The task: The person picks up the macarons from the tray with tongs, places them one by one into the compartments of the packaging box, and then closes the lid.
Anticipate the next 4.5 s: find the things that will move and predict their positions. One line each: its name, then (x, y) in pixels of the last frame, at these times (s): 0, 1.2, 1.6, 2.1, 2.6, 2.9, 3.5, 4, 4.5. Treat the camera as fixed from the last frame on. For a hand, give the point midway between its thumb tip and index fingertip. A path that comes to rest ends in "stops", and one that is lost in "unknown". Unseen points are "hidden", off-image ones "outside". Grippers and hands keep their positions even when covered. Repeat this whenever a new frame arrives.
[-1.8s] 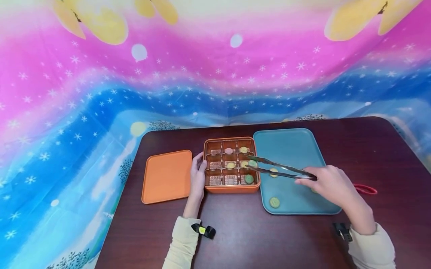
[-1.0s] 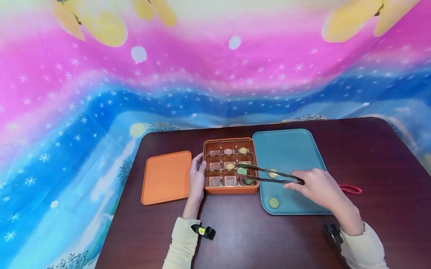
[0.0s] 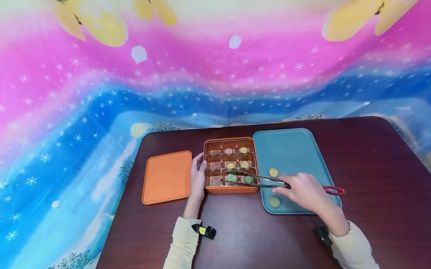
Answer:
metal tongs with red handle: (273, 183) (278, 177) (287, 172) (297, 167) (302, 166) (303, 166) (306, 165) (320, 163) (324, 166)
right hand: (281, 194) (286, 188) (293, 181) (304, 178) (310, 178) (313, 179) (315, 179) (325, 175) (329, 176)

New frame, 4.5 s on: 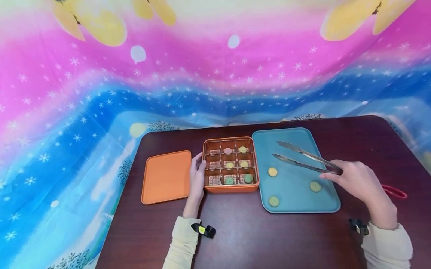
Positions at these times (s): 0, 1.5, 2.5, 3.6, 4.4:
metal tongs with red handle: (323, 165) (332, 174) (328, 177) (322, 177) (322, 172)
yellow macaron: (273, 172) (273, 172) (273, 172) (272, 171) (271, 162)
right hand: (328, 175) (342, 184) (335, 188) (329, 185) (328, 179)

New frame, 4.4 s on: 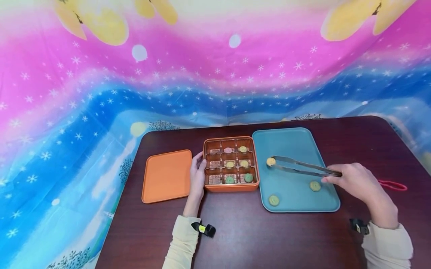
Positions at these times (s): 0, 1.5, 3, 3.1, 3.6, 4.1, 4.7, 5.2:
metal tongs with red handle: (322, 172) (315, 165) (287, 163) (286, 163) (283, 165) (280, 166) stops
yellow macaron: (271, 161) (262, 152) (237, 157) (236, 157) (233, 160) (230, 161) stops
right hand: (328, 179) (319, 173) (296, 173) (295, 174) (289, 174) (286, 173) (283, 174) (282, 174)

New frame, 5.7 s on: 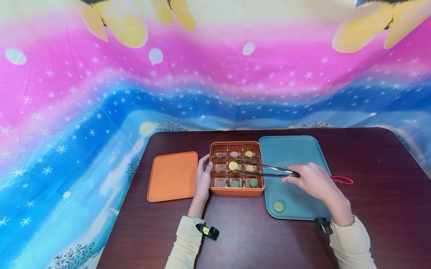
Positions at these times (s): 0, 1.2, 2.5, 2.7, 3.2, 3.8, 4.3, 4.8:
metal tongs with red handle: (282, 173) (277, 169) (268, 158) (268, 160) (272, 161) (289, 157) (301, 158) (307, 167)
yellow macaron: (233, 166) (229, 162) (220, 154) stops
right hand: (288, 181) (285, 178) (274, 166) (274, 168) (278, 169) (292, 167) (303, 164) (312, 174)

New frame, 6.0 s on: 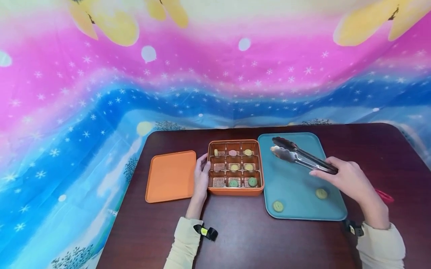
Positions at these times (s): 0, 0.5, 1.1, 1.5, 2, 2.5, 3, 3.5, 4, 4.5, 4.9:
metal tongs with red handle: (320, 165) (320, 173) (322, 183) (325, 174) (330, 183) (329, 195) (328, 200) (327, 207) (327, 211) (326, 215) (326, 208)
olive-green macaron: (278, 206) (278, 206) (278, 206) (278, 206) (278, 206) (278, 206) (278, 206) (278, 206) (278, 206) (277, 208) (281, 197)
right hand: (321, 172) (323, 180) (329, 190) (330, 185) (332, 191) (331, 203) (330, 208) (330, 214) (332, 220) (330, 223) (332, 216)

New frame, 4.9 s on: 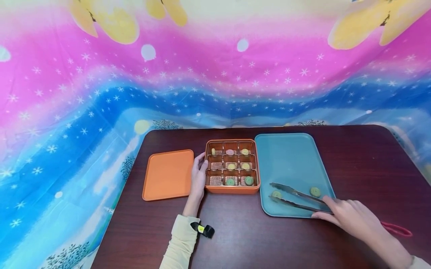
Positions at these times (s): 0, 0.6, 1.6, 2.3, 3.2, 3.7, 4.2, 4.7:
metal tongs with red handle: (320, 206) (326, 208) (327, 204) (319, 185) (298, 171) (284, 164) (274, 163) (263, 162)
olive-green macaron: (276, 196) (277, 194) hidden (271, 167) (252, 153) hidden hidden hidden
right hand: (325, 214) (332, 216) (332, 212) (326, 197) (304, 180) (290, 174) (278, 170) (267, 170)

